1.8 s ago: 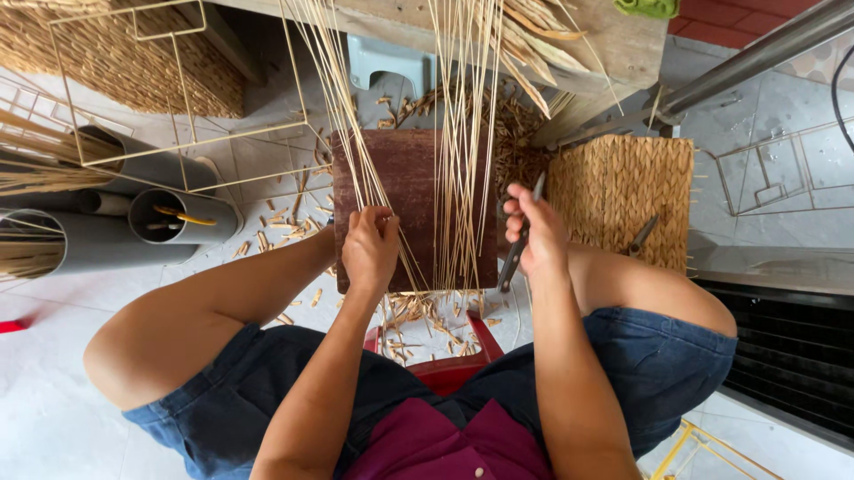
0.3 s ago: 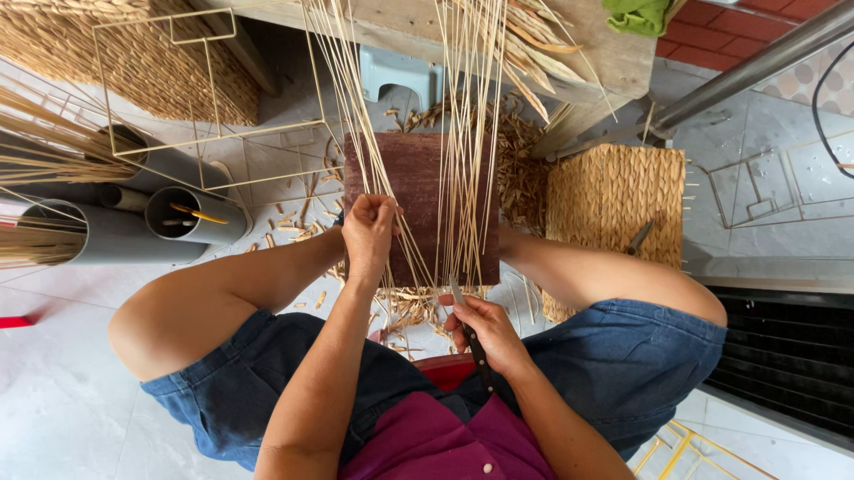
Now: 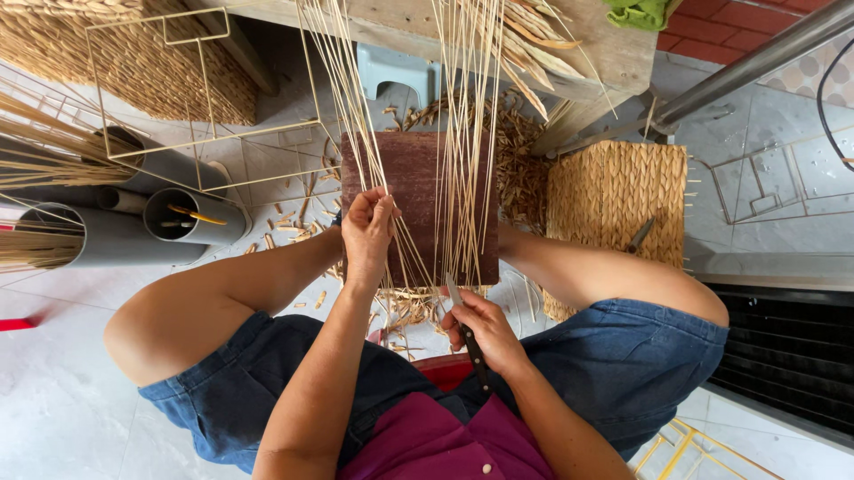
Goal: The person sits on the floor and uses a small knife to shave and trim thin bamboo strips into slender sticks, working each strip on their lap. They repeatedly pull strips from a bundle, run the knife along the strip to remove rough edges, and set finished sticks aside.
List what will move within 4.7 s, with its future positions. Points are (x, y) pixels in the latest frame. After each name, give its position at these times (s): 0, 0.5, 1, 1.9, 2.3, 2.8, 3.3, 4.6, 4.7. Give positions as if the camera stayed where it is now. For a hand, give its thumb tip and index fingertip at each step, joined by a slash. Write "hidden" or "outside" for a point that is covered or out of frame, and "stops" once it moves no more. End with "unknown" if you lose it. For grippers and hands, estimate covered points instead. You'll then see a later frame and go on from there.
small black-handled knife: (468, 333) (481, 324) (495, 329) (527, 447) (530, 447) (718, 405) (541, 412) (690, 437) (553, 440)
thin bamboo strip: (364, 133) (402, 149) (500, 255) (515, 334) (521, 355) (511, 323) (536, 330) (497, 295) (510, 351)
left hand: (390, 187)/(392, 179) (410, 219)/(416, 217) (433, 347)/(440, 342) (442, 432)/(455, 434) (435, 447)/(444, 446) (366, 450)/(375, 443) (369, 450)/(371, 447) (362, 406)/(369, 392) (415, 415)/(421, 401)
right hand: (456, 306)/(441, 294) (473, 297)/(459, 285) (492, 312)/(482, 256) (542, 427)/(495, 345) (543, 435)/(537, 361) (745, 387)/(787, 341) (530, 390)/(521, 348) (712, 409)/(714, 362) (558, 419)/(553, 369)

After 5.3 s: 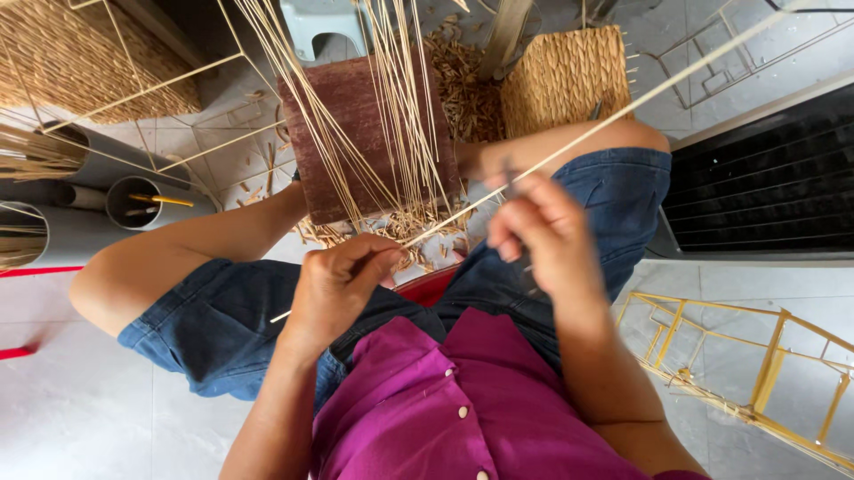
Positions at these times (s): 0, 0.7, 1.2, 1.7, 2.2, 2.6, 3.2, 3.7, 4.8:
small black-handled knife: (520, 229) (504, 236) (551, 199) (471, 243) (579, 187) (461, 256) (524, 235) (493, 238) (555, 200)
thin bamboo strip: (534, 169) (512, 189) (570, 160) (531, 154) (557, 158) (525, 156) (467, 157) (511, 160) (554, 134)
left hand: (393, 257)/(395, 254) (418, 244)/(423, 230) (365, 240)/(357, 222) (404, 254)/(406, 240) (375, 265)/(381, 250) (393, 262)/(396, 242) (381, 257)/(390, 242) (393, 259)/(402, 241) (339, 258)/(351, 251)
right hand: (511, 205)/(496, 185) (495, 217)/(482, 183) (560, 172)/(550, 158) (454, 222)/(439, 206) (584, 153)/(578, 128) (442, 230)/(420, 212) (515, 205)/(504, 156) (482, 211)/(459, 187) (554, 160)/(533, 140)

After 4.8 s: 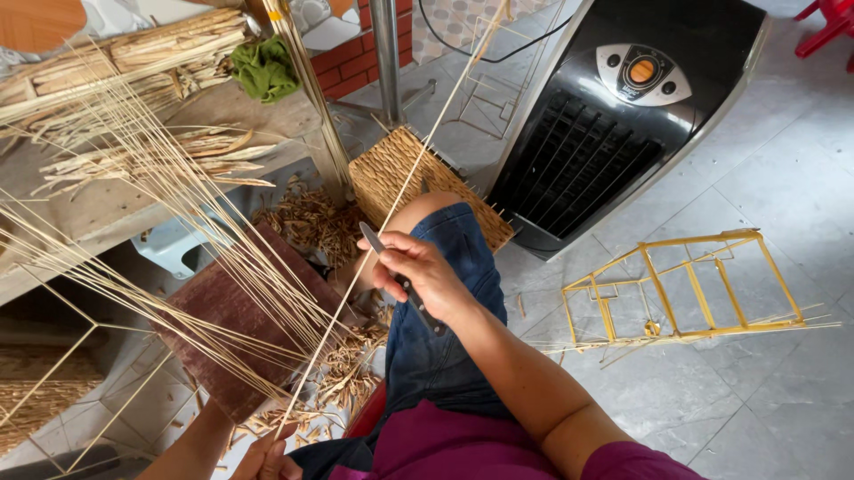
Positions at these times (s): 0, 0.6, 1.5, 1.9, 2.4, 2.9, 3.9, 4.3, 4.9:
small black-handled knife: (402, 279) (382, 297) (381, 302) (354, 346) (408, 264) (348, 369) (392, 277) (362, 323) (383, 287)
thin bamboo strip: (384, 227) (374, 218) (364, 234) (363, 215) (391, 209) (359, 199) (393, 196) (373, 199) (331, 293)
left hand: (278, 435)/(289, 419) (278, 436)/(290, 421) (277, 437)/(289, 420) (294, 413)/(300, 395) (280, 429)/(287, 410) (293, 408)/(308, 396) (254, 446)/(276, 435) (232, 417)/(216, 401) (245, 447)/(252, 436)
right hand: (379, 253)/(356, 247) (360, 281)/(338, 276) (356, 287)/(333, 281) (331, 341)/(308, 339) (388, 242)/(371, 231) (320, 369)/(312, 377) (374, 258)/(355, 248) (339, 304)/(318, 295) (365, 265)/(348, 256)

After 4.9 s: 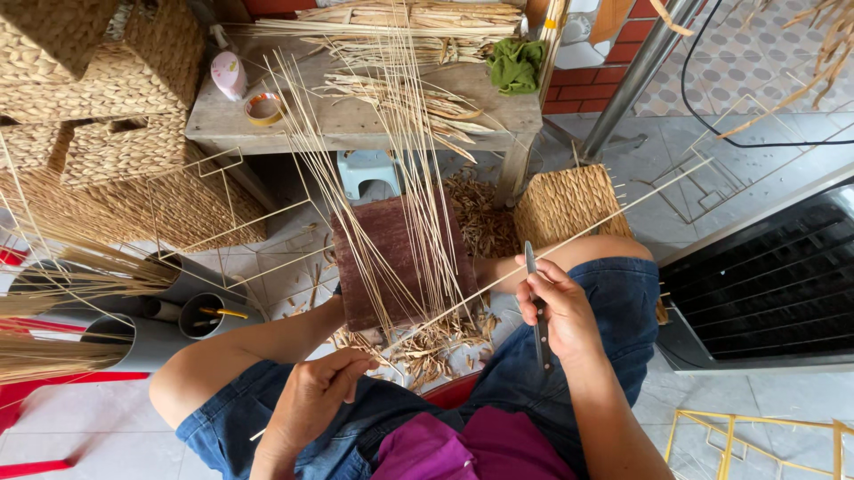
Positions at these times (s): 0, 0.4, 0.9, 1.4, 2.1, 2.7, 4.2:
small black-handled knife: (538, 305) (476, 347) (556, 307) (540, 304) (523, 320) (489, 340) (543, 315)
thin bamboo strip: (494, 284) (488, 282) (455, 304) (434, 318) (411, 346) (401, 356) (395, 338)
left hand: (367, 365)/(373, 359) (401, 349)/(408, 345) (364, 363)/(373, 358) (330, 381)/(340, 376) (362, 377)/(371, 371) (382, 371)/(391, 367) (361, 377)/(370, 368)
right hand: (533, 276)/(520, 260) (466, 319)/(446, 305) (551, 277)/(537, 250) (535, 275)/(519, 261) (513, 293)/(498, 276) (477, 316)/(460, 301) (537, 289)/(522, 261)

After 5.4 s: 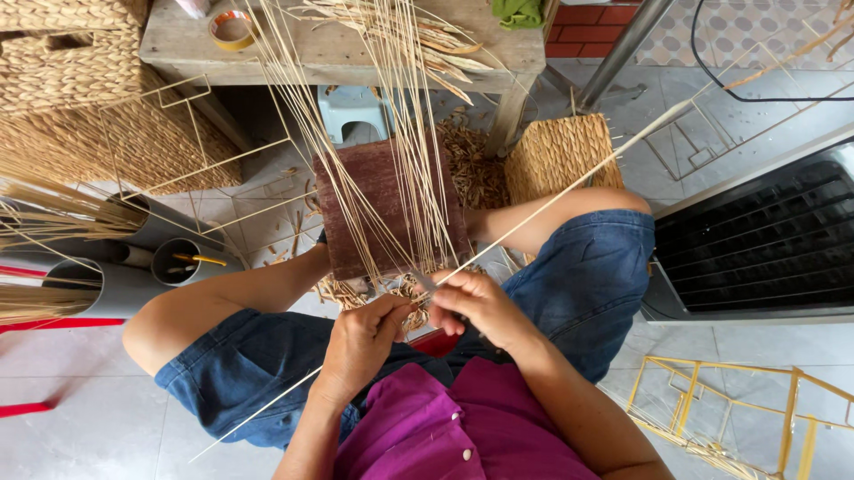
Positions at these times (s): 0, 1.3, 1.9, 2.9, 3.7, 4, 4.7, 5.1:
small black-handled knife: (458, 312) (494, 281) (491, 290) (509, 279) (492, 286) (565, 248) (461, 312) (542, 260)
thin bamboo strip: (444, 280) (419, 291) (421, 289) (412, 274) (483, 240) (488, 247) (509, 224) (530, 224)
left hand: (405, 312)/(409, 308) (389, 317)/(391, 300) (394, 319)/(402, 309) (383, 310)/(394, 303) (400, 313)/(408, 306) (383, 318)/(391, 314) (396, 316)/(404, 311) (382, 323)/(390, 321)
right hand: (437, 295)/(419, 290) (486, 255)/(467, 246) (481, 278)/(461, 251) (504, 262)/(487, 235) (480, 264)/(461, 251) (566, 217)/(557, 198) (446, 294)/(427, 281) (538, 233)/(529, 224)

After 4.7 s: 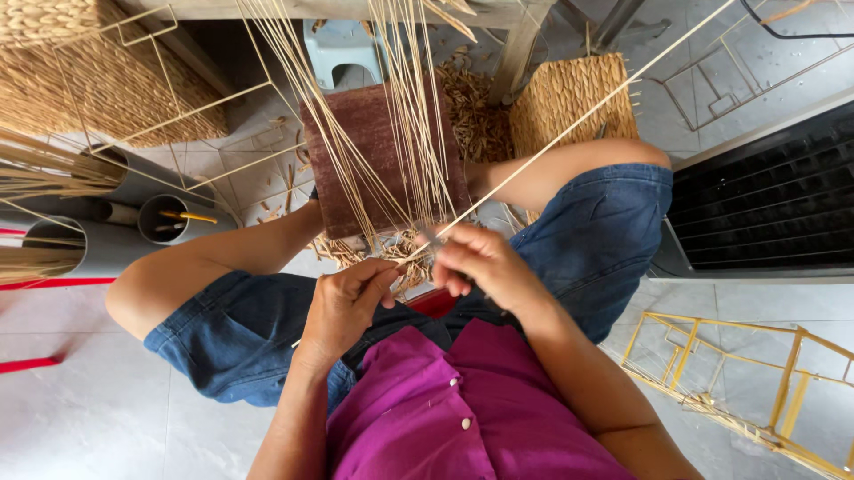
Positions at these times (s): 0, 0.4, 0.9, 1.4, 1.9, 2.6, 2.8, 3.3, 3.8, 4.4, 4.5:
small black-handled knife: (460, 269) (548, 214) (464, 270) (544, 214) (456, 269) (488, 245) (546, 211) (629, 199) (617, 196) (560, 207) (511, 218)
thin bamboo strip: (514, 175) (537, 175) (547, 170) (537, 177) (524, 176) (506, 174) (522, 182) (421, 170) (323, 119) hidden hidden
left hand: (392, 274)/(400, 269) (378, 281)/(386, 279) (413, 264)/(417, 257) (369, 281)/(376, 275) (405, 265)/(413, 257) (389, 276)/(402, 269) (350, 292)/(362, 283) (202, 315)/(217, 303) (302, 233)/(313, 219) (410, 171)/(395, 145) (428, 198)/(424, 174)
right hand: (445, 251)/(425, 237) (545, 185)/(536, 175) (443, 250)/(425, 237) (543, 181)/(526, 170) (438, 253)/(422, 230) (471, 220)/(455, 206) (540, 183)/(531, 166) (646, 165)/(656, 140) (632, 159)/(629, 147) (559, 173)/(547, 164) (508, 188)/(493, 185)

